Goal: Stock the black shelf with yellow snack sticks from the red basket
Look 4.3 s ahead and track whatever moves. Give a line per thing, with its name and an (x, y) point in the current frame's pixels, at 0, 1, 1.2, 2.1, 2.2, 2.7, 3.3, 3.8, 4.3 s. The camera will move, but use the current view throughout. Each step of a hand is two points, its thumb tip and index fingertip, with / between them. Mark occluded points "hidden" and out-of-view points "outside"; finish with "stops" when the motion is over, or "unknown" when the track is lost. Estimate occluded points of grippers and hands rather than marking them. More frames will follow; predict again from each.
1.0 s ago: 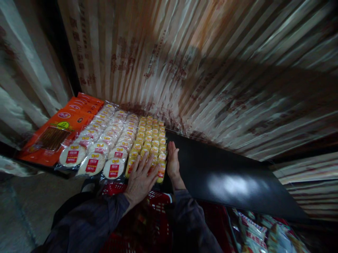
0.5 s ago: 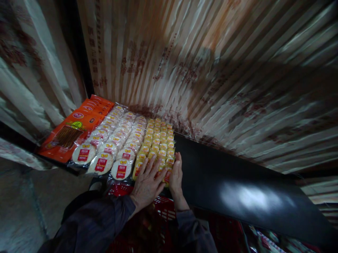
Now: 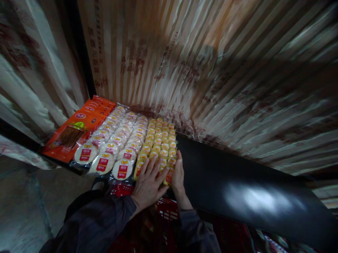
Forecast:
right hand: (181, 159)/(179, 151) (183, 148)/(177, 141) (187, 144)/(180, 138) (186, 135)/(175, 132) (184, 134)/(174, 131) (190, 147)/(180, 141) (170, 167)/(177, 160) stops

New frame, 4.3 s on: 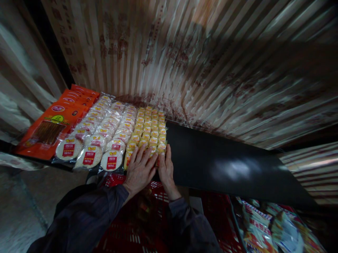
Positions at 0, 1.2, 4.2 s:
left hand: (155, 167)/(157, 154) (155, 168)/(158, 153) (141, 195)/(144, 192)
right hand: (163, 152)/(168, 145) (162, 152)/(168, 143) (140, 193)/(137, 191)

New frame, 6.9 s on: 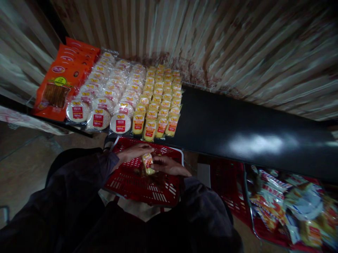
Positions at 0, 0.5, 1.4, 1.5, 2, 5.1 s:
yellow snack stick packet: (148, 164) (158, 170) (179, 145) (181, 143) (188, 122) (184, 82)
left hand: (154, 150)/(153, 152) (160, 154)/(160, 159) (179, 154)/(176, 156) (181, 153)/(179, 151) (192, 140)/(189, 124) unknown
right hand: (150, 169)/(148, 168) (166, 176)/(155, 171) (188, 151)/(178, 144) (191, 149)/(180, 142) (200, 125)/(196, 121) unknown

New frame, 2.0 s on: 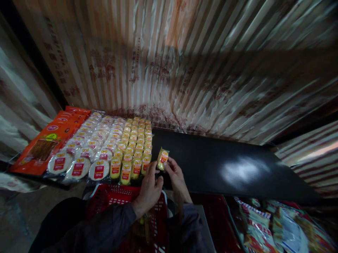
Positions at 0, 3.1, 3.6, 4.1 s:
yellow snack stick packet: (163, 159) (155, 126) stops

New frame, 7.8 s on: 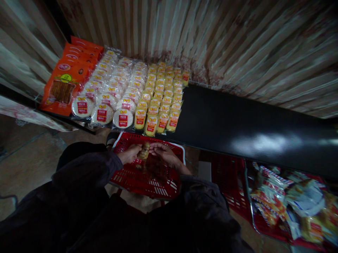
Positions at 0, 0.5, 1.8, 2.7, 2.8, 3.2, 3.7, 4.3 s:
yellow snack stick packet: (145, 151) (146, 152) (156, 157) (179, 160) (182, 157) (185, 137) (187, 119) (185, 109)
left hand: (145, 151)/(147, 148) (147, 150)/(147, 149) (151, 151)/(150, 151) (166, 163)/(178, 152) (169, 163)/(182, 150) (183, 150)/(192, 132) (187, 141)/(192, 124) (193, 133)/(193, 114)
right hand: (153, 149)/(151, 147) (152, 149)/(150, 149) (153, 156)/(151, 154) (183, 159)/(173, 153) (188, 156)/(177, 148) (198, 136)/(189, 130) (200, 116)/(199, 117) (199, 114)/(199, 110)

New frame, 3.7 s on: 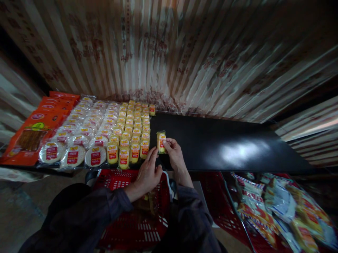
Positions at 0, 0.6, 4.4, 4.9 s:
yellow snack stick packet: (162, 142) (160, 133) (152, 117) (152, 117)
yellow snack stick packet: (124, 159) (124, 159) (124, 159) (120, 166)
left hand: (158, 166)/(159, 148) (164, 156)/(161, 139) unknown

